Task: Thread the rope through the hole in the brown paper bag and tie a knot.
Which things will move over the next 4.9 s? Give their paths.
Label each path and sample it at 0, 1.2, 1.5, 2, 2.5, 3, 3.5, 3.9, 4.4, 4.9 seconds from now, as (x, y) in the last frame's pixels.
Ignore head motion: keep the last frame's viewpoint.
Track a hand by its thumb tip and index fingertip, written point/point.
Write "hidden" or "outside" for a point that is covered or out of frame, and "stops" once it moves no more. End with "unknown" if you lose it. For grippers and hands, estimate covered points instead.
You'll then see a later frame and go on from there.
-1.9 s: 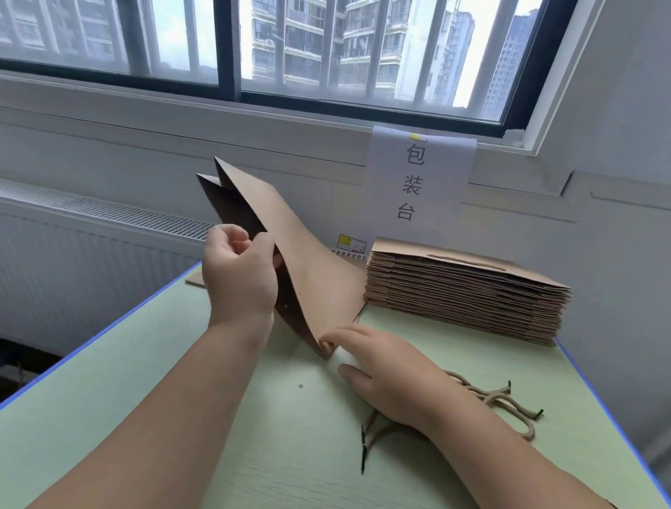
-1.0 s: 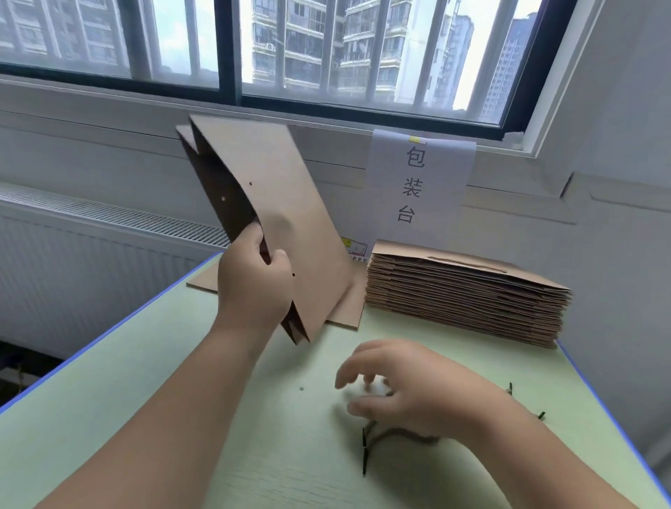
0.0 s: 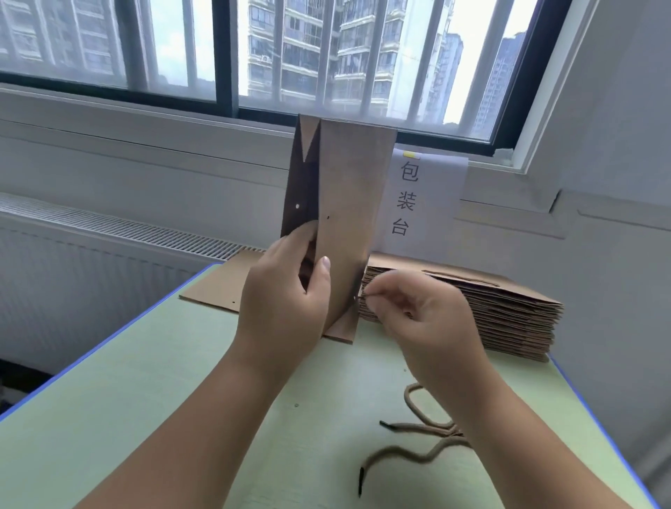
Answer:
brown paper bag: (341, 215) (361, 228) (365, 252) (376, 242) (385, 248) (373, 256) (363, 256) (354, 254) (414, 245) (384, 254)
brown rope with black tips: (365, 297) (351, 332) (350, 328) (397, 344) (398, 345) (366, 313) (352, 323) (343, 321) (331, 328) (336, 305)
left hand: (319, 256)/(329, 230) (322, 259)/(355, 234) (333, 248)/(361, 247) (342, 252)/(360, 270) (362, 268)/(369, 288) (348, 272)/(351, 306) (316, 298)/(328, 320) (306, 327)/(338, 340) (341, 348)/(335, 361) (336, 335)/(356, 343)
right hand: (370, 300)/(363, 298) (338, 229)/(336, 230) (359, 249)/(351, 243) (382, 276)/(375, 273) (383, 283)/(380, 285) (362, 318)/(364, 331) (348, 374)/(374, 388) (368, 392)/(362, 397) (352, 354)/(344, 355) (362, 343)/(345, 341)

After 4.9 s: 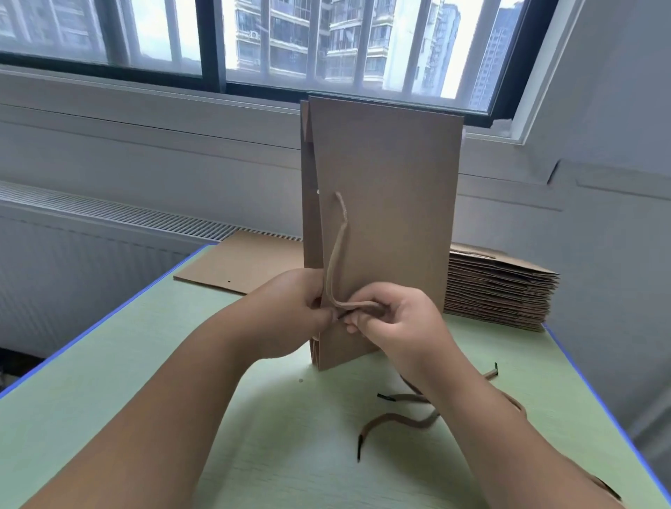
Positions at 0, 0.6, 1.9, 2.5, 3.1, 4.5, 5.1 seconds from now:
brown paper bag: (380, 226) (392, 222) (381, 229) (392, 224) (402, 224) (394, 221) (395, 220)
brown rope with black tips: (331, 278) (341, 278) (355, 275) (378, 273) (374, 265) stops
left hand: (333, 309)/(353, 315) (336, 315)/(354, 320) (325, 308)/(351, 335) (336, 270)/(362, 272) (328, 226)/(342, 226) (356, 263)/(366, 275) (349, 280)/(362, 288)
right hand: (359, 316)/(341, 313) (356, 313)/(356, 322) (355, 310)/(395, 316) (358, 311)/(379, 313) (350, 306)/(373, 318) (349, 309)/(378, 318) (349, 309)/(383, 318)

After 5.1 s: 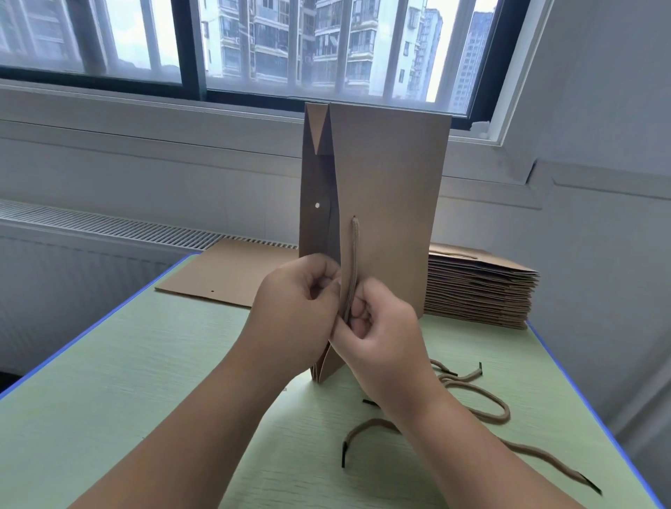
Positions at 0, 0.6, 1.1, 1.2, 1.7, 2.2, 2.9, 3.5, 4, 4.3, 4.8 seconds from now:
brown paper bag: (372, 226) (388, 227) (406, 215) (399, 199) (406, 248) (386, 192) (374, 224) (374, 222) (378, 221) (382, 215) (369, 217)
brown rope with black tips: (351, 268) (344, 253) (333, 253) (319, 235) hidden hidden hidden hidden hidden hidden hidden
brown rope with black tips: (440, 367) (440, 367) (440, 367) (440, 367) (440, 367) (440, 367) (395, 378) (387, 355) (329, 330) (345, 322) (341, 305)
left hand: (329, 286)/(342, 295) (334, 273)/(343, 285) (324, 262)/(335, 267) (310, 250)/(326, 240) (286, 228)/(276, 213) (291, 236)/(294, 219) (304, 257)/(312, 243) (302, 253)/(312, 246) (306, 246)/(317, 234) (312, 237)/(322, 210) (321, 240)/(333, 216)
right hand: (330, 316)/(363, 324) (336, 301)/(369, 315) (455, 265)/(447, 263) (469, 247)/(463, 253) (518, 207)/(514, 187) (486, 229)/(486, 173) (430, 352)/(426, 353) (406, 303)/(398, 306) (373, 277)/(351, 269) (357, 263)/(350, 265) (358, 239)/(356, 240)

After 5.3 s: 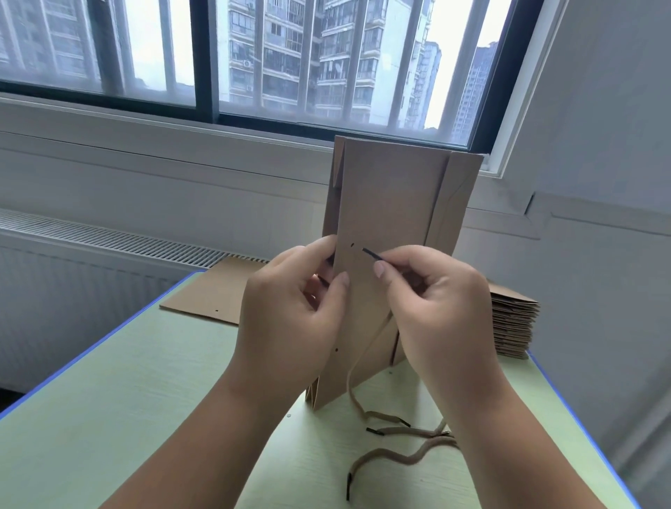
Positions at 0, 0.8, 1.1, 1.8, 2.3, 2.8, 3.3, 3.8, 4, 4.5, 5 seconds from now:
brown paper bag: (390, 241) (410, 230) (410, 230) (406, 242) (400, 257) (400, 261) (400, 262) (405, 260) stops
brown rope with black tips: (367, 346) (372, 340) (372, 350) (378, 338) (381, 338) (372, 330) (374, 331) (377, 326) (381, 323) (401, 306) (395, 301)
left hand: (340, 275)/(358, 251) (358, 289)/(378, 261) (343, 272)/(378, 252) (352, 281)/(370, 289) (351, 302)/(366, 307) (338, 330)/(355, 341) (346, 325)/(370, 323) (326, 336)/(367, 332) (341, 343)/(368, 338) (340, 348)/(359, 341) (338, 350)/(364, 346)
right hand: (379, 263)/(369, 269) (383, 259)/(384, 265) (392, 257)/(383, 263) (386, 274)/(381, 270) (370, 310)/(381, 335) (353, 363)/(370, 374) (364, 391)/(367, 388) (367, 393)/(352, 395) (367, 383)/(348, 391) (369, 352)/(371, 357) (365, 349)/(371, 357)

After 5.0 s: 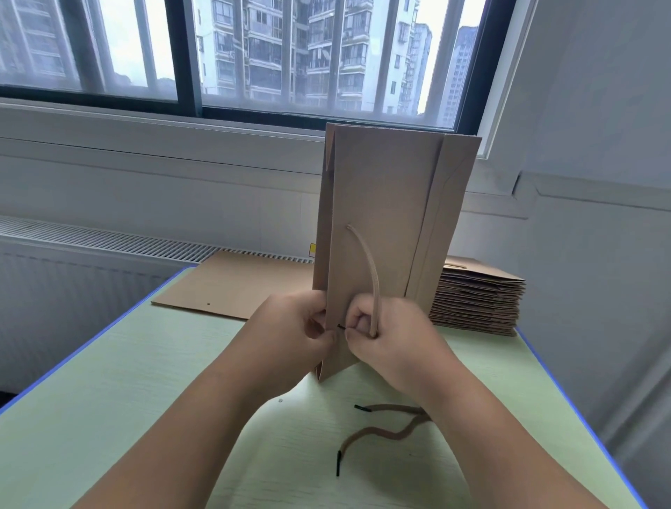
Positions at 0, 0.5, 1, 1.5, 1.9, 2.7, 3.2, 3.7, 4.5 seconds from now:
brown paper bag: (388, 239) (392, 243) (402, 242) (396, 240) (403, 242) (388, 243) (390, 241) (419, 206) (365, 300)
brown rope with black tips: (375, 283) (391, 282) (400, 278) (400, 274) (391, 276) (363, 269) (360, 262) (345, 217) (372, 250)
left hand: (325, 335)/(349, 329) (321, 325)/(346, 339) (326, 322)/(324, 339) (336, 320)/(332, 335) (335, 321)/(338, 342) (322, 275)/(337, 295) (357, 297)/(375, 303) (305, 247)/(314, 247) (327, 235)/(334, 231)
right hand: (351, 332)/(356, 340) (344, 330)/(360, 329) (328, 318)/(382, 316) (347, 313)/(376, 314) (352, 312)/(379, 314) (350, 316)/(366, 313) (345, 314)/(363, 317) (350, 299)/(357, 280) (412, 245)/(418, 249)

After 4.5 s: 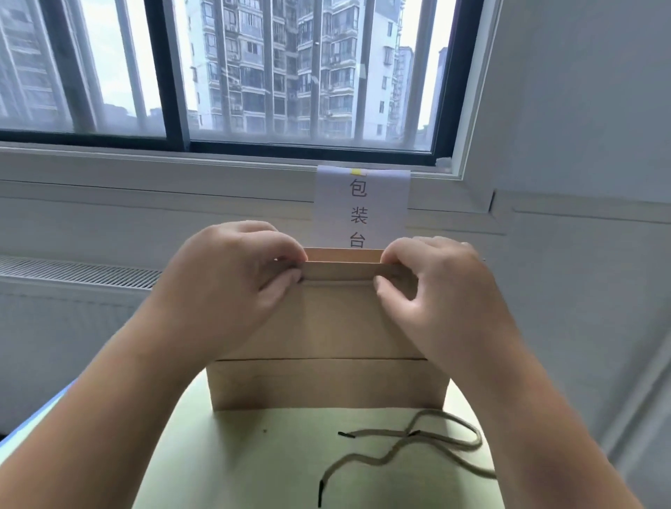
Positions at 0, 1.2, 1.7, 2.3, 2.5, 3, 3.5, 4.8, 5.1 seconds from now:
brown paper bag: (335, 331) (350, 304) (437, 241) (420, 273) (408, 275) (412, 277) (410, 288) (414, 280) (414, 280)
brown rope with black tips: (341, 282) (359, 260) (440, 234) (416, 277) (410, 279) (405, 283) (408, 302) (412, 283) (412, 283)
left hand: (297, 271)/(304, 266) (252, 249)/(259, 244) (341, 220)/(343, 221) (347, 267)/(358, 265) (344, 278)/(354, 275) (403, 305)/(392, 271) (404, 328)/(394, 291) (400, 312)/(392, 266) (344, 313)/(344, 292)
right hand: (378, 276)/(385, 278) (460, 260)/(447, 259) (535, 240)/(523, 232) (484, 279)/(464, 276) (478, 291)/(456, 282) (423, 312)/(414, 273) (414, 337)/(420, 293) (424, 313)/(431, 271) (389, 300)/(385, 279)

